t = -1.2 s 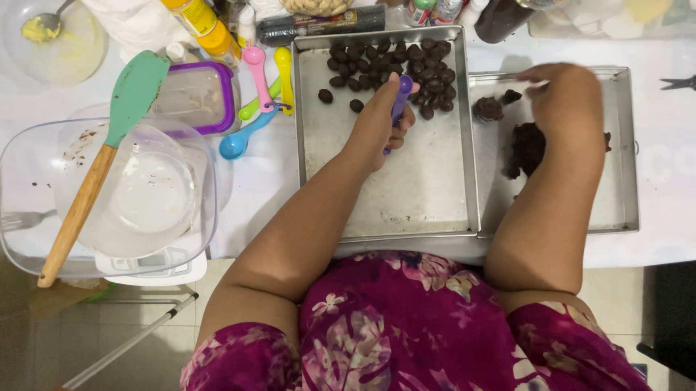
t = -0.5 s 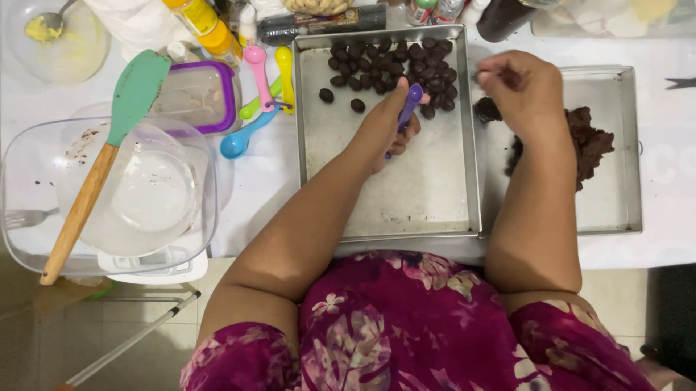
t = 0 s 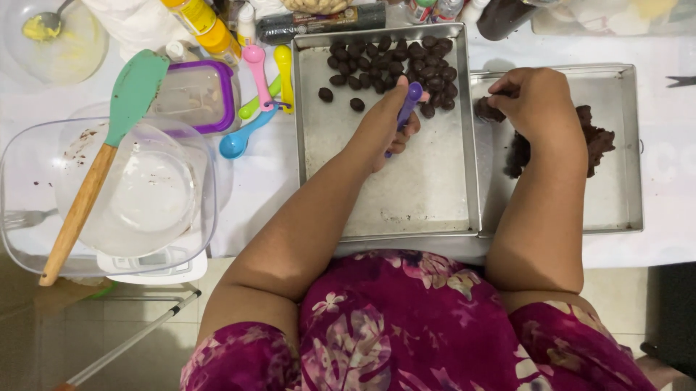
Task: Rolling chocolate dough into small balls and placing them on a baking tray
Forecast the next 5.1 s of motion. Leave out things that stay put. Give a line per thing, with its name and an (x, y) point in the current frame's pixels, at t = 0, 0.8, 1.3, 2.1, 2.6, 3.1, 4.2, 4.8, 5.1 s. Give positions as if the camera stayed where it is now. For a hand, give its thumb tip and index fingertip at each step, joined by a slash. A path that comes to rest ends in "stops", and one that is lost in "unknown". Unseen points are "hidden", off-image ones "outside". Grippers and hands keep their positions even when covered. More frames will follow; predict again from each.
purple measuring spoon: (408, 106) (411, 114) (407, 116) (408, 117) (408, 113) (409, 113) (409, 111) (410, 111) (409, 122)
left hand: (404, 75)/(430, 98) (409, 79)/(424, 110) (411, 84)/(419, 105) (413, 83)/(420, 115) (410, 78)/(440, 101) (409, 74)/(435, 104) (405, 78)/(416, 113) (410, 78)/(417, 117) (410, 78)/(423, 121)
right hand: (494, 100)/(490, 96) (427, 106)/(422, 84) (422, 95)/(415, 80) (429, 90)/(426, 70) (441, 78)/(433, 68) (446, 67)/(428, 61) (422, 91)/(418, 73) (445, 69)/(430, 68) (414, 108)/(420, 90)

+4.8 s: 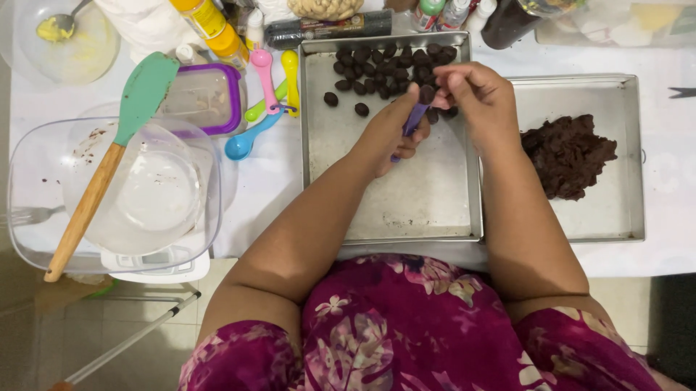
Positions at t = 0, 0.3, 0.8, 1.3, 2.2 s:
purple measuring spoon: (415, 115) (414, 126) (415, 121) (420, 122) (380, 94)
left hand: (417, 83)/(422, 122) (416, 83)/(428, 126) (415, 81)/(438, 116) (420, 85)/(445, 123) (368, 70)/(398, 79)
right hand: (451, 74)/(436, 73) (419, 112)/(426, 95) (422, 107)/(424, 91) (438, 94)/(427, 80) (490, 72)/(478, 63)

